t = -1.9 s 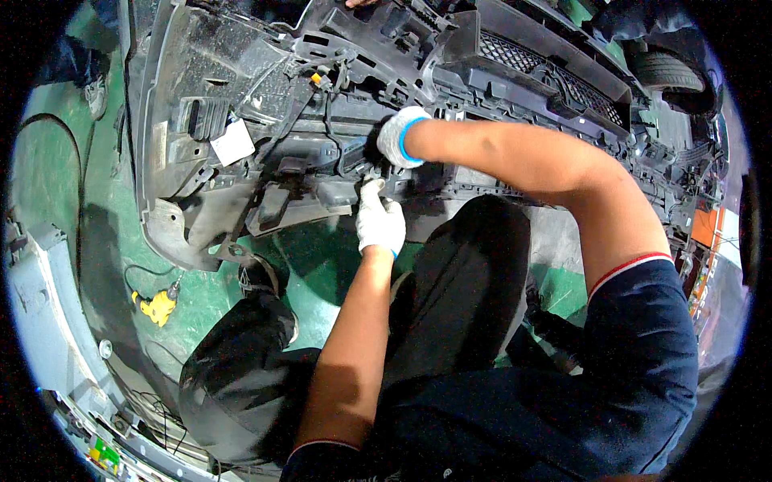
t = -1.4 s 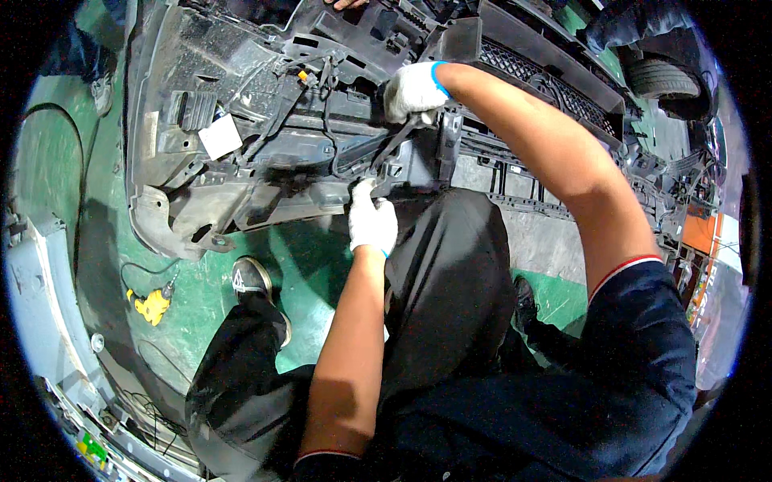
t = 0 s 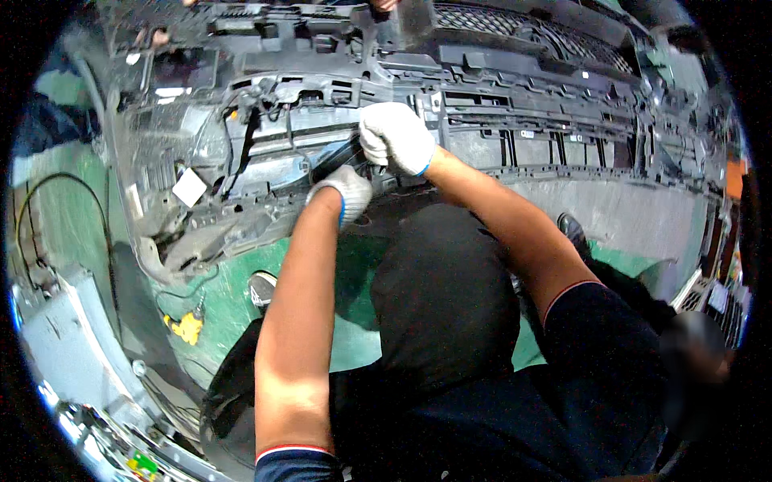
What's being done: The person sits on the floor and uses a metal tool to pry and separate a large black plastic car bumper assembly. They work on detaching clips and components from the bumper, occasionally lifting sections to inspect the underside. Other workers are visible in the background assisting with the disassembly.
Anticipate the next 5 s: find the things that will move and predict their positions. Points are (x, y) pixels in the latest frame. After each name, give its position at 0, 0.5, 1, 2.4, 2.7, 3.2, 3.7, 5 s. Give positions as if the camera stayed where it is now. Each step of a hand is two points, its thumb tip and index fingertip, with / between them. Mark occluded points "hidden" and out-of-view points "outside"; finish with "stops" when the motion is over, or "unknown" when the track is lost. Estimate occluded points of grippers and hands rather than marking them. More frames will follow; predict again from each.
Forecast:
metal pry tool: hidden hidden hidden (341, 144) (400, 108) (410, 179) (425, 223) (400, 207)
large black car bumper assembly: (368, 96) (379, 100) (384, 95) (391, 92) stops
left hand: (364, 182)/(361, 188) (354, 180)/(360, 186) (337, 158)/(356, 168) (344, 158)/(353, 171) (347, 159)/(356, 175) (354, 157)/(360, 173) (364, 167)/(366, 176) (352, 167)/(353, 174)
right hand: (363, 120)/(379, 141) (352, 127)/(370, 147) (359, 147)/(359, 144) (348, 107)/(359, 131) (458, 60)/(441, 93) (434, 178)/(428, 179) (463, 261)/(429, 238) (405, 234)/(402, 229)

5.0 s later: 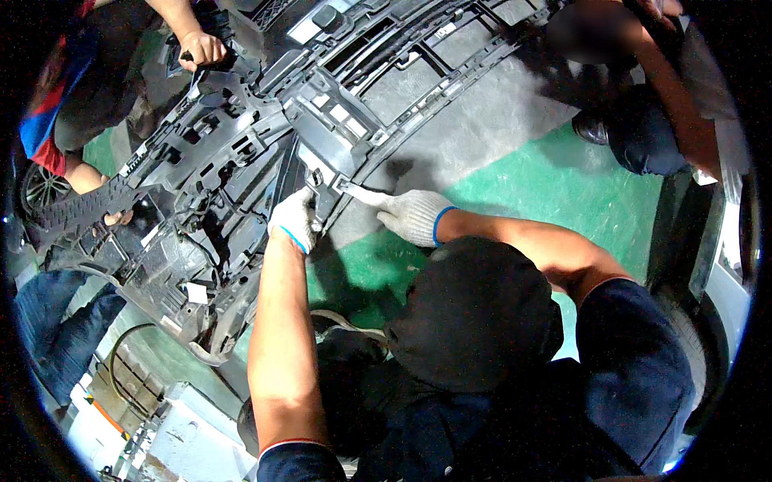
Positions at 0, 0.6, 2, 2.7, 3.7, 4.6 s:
metal pry tool: (368, 195) (406, 158) (387, 151) (384, 150) (384, 152) (395, 141)
black plastic inner bumper bracket: (326, 127) (326, 127) (326, 127) (330, 85) (321, 93) (316, 92)
left hand: (310, 188)/(314, 193) (321, 163)/(319, 194) (340, 190)/(329, 181) (388, 127)/(379, 107) (387, 128)/(369, 113) (390, 131)/(376, 112)
right hand: (385, 218)/(386, 211) (426, 179)/(408, 153) (401, 171)/(391, 155) (392, 172)/(384, 150) (394, 176)/(386, 150) (413, 163)/(402, 153)

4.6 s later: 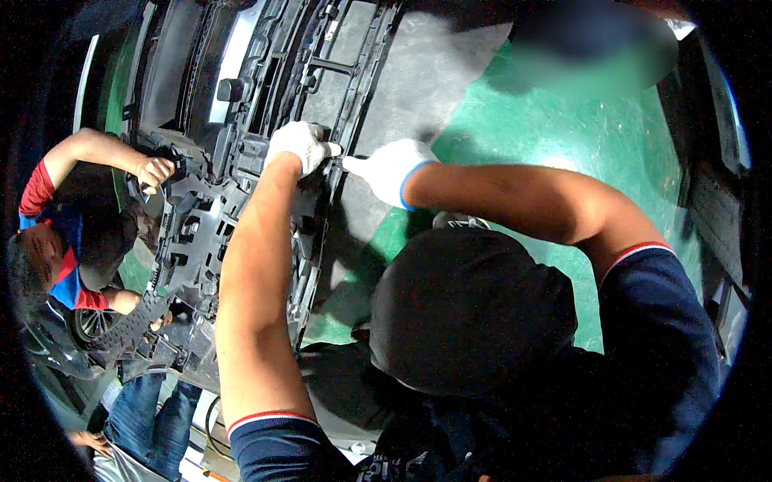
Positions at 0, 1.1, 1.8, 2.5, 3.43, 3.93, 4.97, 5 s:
left hand: (338, 151)/(321, 139) (339, 150)/(320, 140) (340, 152)/(323, 135) (333, 145)/(325, 140) (339, 133)/(325, 134) (323, 139)/(314, 139) stops
right hand: (365, 175)/(356, 167) (370, 181)/(351, 172) (367, 173)/(349, 166) (340, 160)/(342, 157) (336, 143)/(347, 147) (327, 153)/(335, 147) (325, 145)/(329, 135) (325, 146)/(329, 136)

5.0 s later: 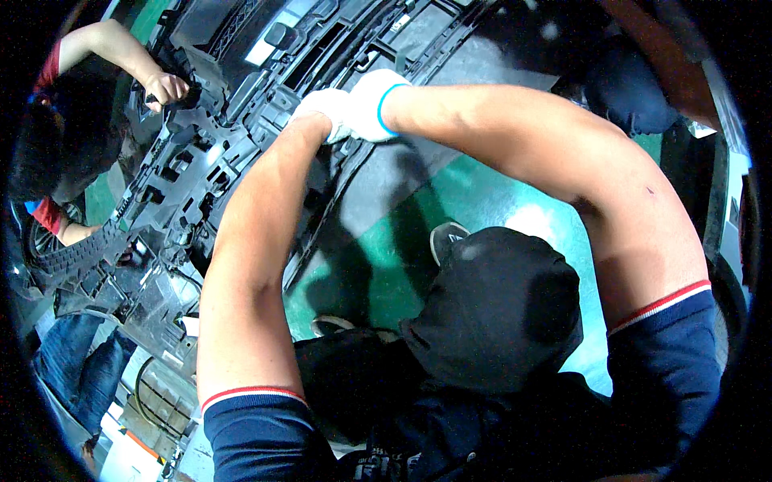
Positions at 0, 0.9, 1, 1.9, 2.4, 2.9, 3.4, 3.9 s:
metal pry tool: hidden (359, 138) (371, 127) (313, 96) (303, 83) (310, 95) (319, 103) (311, 98)
black plastic inner bumper bracket: (277, 111) (282, 111) (274, 114) (308, 138) (318, 134) (314, 143) (314, 142) (300, 143)
left hand: (356, 123)/(346, 115) (369, 129)/(354, 121) (360, 127)/(342, 121) (293, 169)/(289, 162) (313, 162)/(309, 157) (297, 159)/(299, 161) (305, 159)/(306, 162) (287, 150)/(297, 157)
right hand: (357, 126)/(361, 119) (376, 142)/(383, 136) (388, 137)/(391, 129) (333, 104)/(335, 101) (323, 86)/(329, 79) (334, 98)/(345, 92) (333, 111)/(349, 108) (322, 105)/(344, 105)

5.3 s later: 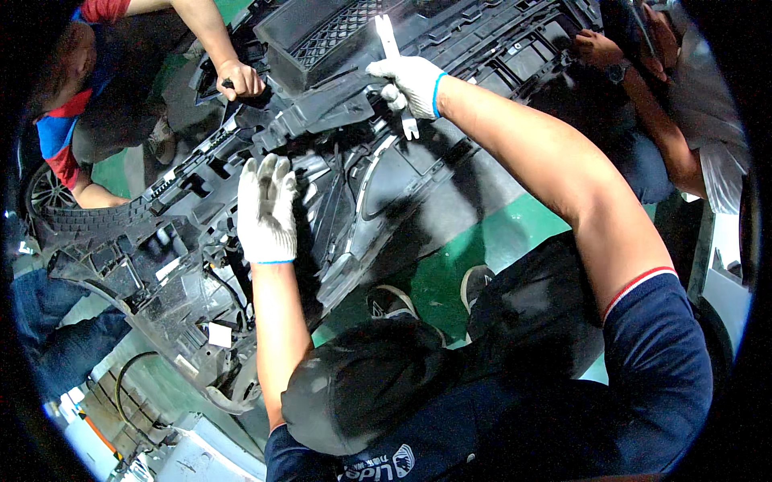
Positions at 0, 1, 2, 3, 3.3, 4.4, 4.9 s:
metal pry tool: (396, 75) (417, 113) (366, 138) (314, 189) (313, 186) (356, 266) (419, 190)
black plastic inner bumper bracket: (328, 111) (348, 94) (361, 129) stops
left hand: (247, 179)/(256, 161) (312, 101)/(292, 104) (322, 270)/(316, 256) (311, 273)/(299, 265) (309, 273)/(298, 273) (294, 211)/(275, 199) (273, 296)/(264, 276)
right hand: (370, 67)/(376, 73) (396, 87)/(397, 97) (394, 165)/(391, 173) (331, 214)/(342, 214) (334, 211)/(348, 215) (388, 277)/(381, 269) (449, 196)/(448, 193)

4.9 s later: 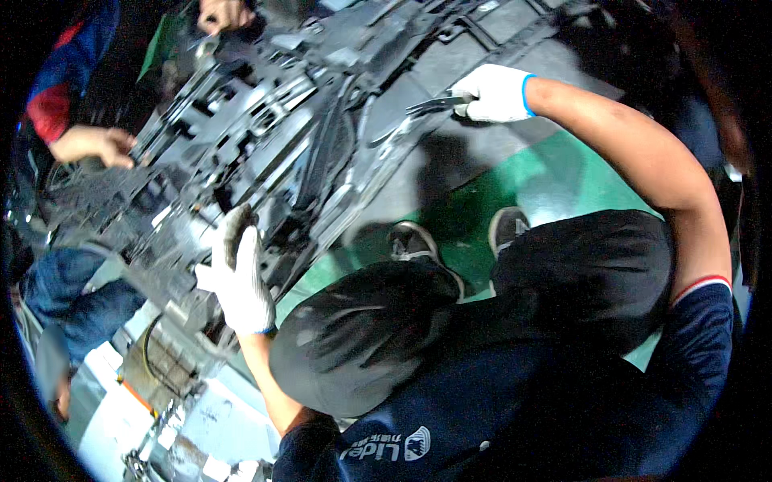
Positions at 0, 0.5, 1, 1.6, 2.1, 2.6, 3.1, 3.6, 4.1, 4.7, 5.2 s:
metal pry tool: (432, 106) (333, 176) (335, 183) (331, 183) (391, 170) (395, 149) (448, 114) (396, 181) (384, 217) (387, 195) hidden
large black car bumper assembly: (320, 84) (315, 93) (316, 95) (322, 103) (331, 94) (324, 94) (332, 94) (324, 102) (315, 111) (321, 103) (324, 102)
left hand: (251, 234)/(244, 213) (201, 347)/(183, 340) (207, 331)/(191, 323) (191, 341)/(197, 325) (213, 301)/(215, 293) (219, 275)/(218, 268) (177, 353)/(182, 334) (223, 357)/(153, 341) (205, 339)/(158, 339) (206, 340)/(173, 341) (211, 345)/(176, 346)
right hand: (468, 113)/(469, 111) (364, 165)/(357, 168) (367, 179)/(371, 172) (361, 181)/(368, 175) (415, 189)/(393, 169) (416, 167)/(398, 148) (466, 134)/(464, 109) (423, 189)/(413, 174) (409, 221)/(395, 204) (406, 201)/(402, 188) (407, 196)/(410, 192)

